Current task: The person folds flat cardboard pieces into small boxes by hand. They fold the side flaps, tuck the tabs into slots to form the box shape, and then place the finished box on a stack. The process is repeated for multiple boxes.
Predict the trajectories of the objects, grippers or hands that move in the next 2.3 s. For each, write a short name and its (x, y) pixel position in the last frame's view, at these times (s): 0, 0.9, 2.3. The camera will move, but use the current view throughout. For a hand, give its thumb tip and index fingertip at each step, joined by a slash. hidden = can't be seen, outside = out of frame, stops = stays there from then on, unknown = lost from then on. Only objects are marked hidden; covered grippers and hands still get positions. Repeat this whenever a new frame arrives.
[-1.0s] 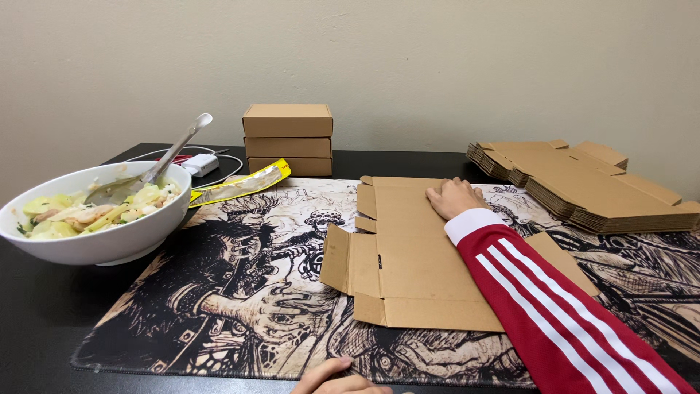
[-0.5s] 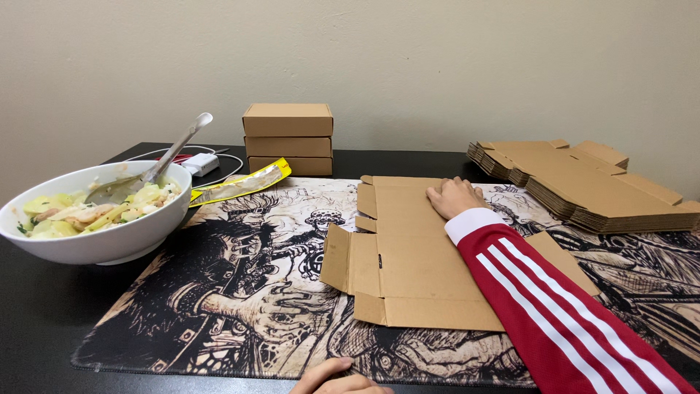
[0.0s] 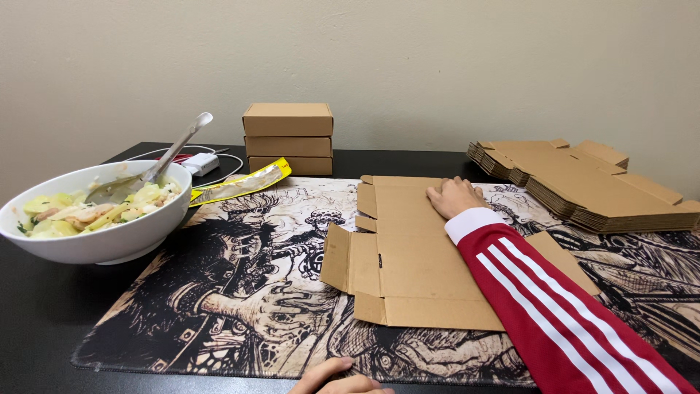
left hand: (369, 393)/(399, 391) outside/(381, 380) unknown

